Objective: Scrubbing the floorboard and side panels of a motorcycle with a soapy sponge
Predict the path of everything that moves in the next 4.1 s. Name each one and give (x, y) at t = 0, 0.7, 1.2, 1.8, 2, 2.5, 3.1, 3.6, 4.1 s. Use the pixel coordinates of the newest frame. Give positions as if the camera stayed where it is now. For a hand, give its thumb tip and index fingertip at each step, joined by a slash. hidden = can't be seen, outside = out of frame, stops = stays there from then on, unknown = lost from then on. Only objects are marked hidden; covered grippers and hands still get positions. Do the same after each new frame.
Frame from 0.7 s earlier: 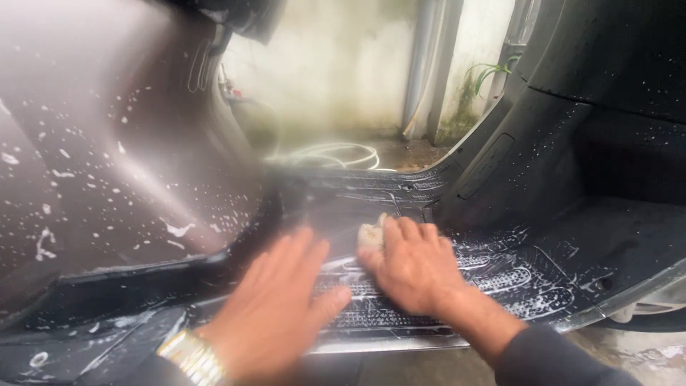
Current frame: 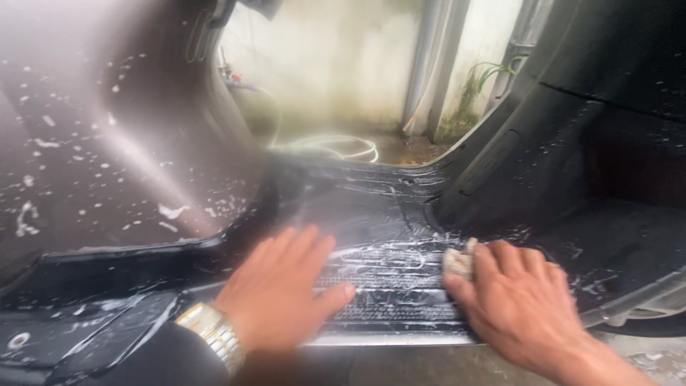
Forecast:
small beige soapy sponge: (461, 264) (480, 276) (424, 273) (377, 276) (378, 272) (397, 243) (397, 275) (429, 264) (379, 241)
left hand: (356, 285)/(338, 239) (352, 285)/(341, 241) (355, 284)/(342, 244) (347, 279)/(339, 241) (344, 279)/(338, 245) (343, 282)/(330, 252) (349, 281)/(335, 249) (349, 283)/(333, 253) (373, 323)/(330, 214)
right hand: (450, 267)/(480, 253) (469, 283)/(499, 255) (415, 283)/(442, 264) (374, 284)/(387, 252) (371, 284)/(386, 249) (382, 257)/(402, 234) (390, 279)/(409, 248) (417, 275)/(441, 251) (368, 251)/(374, 232)

